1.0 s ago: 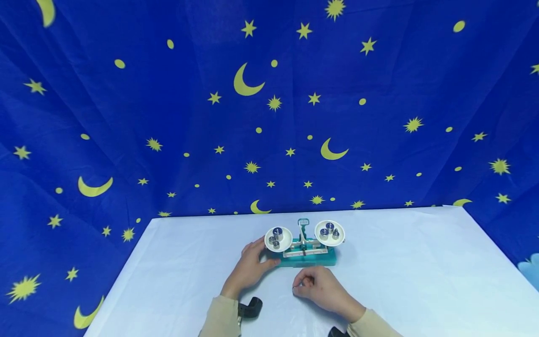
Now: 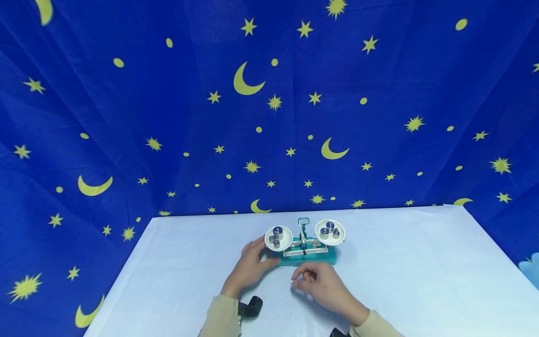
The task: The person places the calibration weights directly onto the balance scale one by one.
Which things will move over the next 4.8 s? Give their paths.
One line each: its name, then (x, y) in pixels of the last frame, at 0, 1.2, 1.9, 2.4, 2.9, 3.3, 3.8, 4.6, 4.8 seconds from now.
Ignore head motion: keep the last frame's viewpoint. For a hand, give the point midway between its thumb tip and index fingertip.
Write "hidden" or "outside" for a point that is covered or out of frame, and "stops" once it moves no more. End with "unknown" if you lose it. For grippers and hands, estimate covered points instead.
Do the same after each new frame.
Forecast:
tiny silver calibration weight: (291, 281) (289, 265) (285, 254) (284, 247) (283, 244) (282, 242) stops
right hand: (290, 282) (287, 268) (285, 256) (283, 250) (281, 247) stops

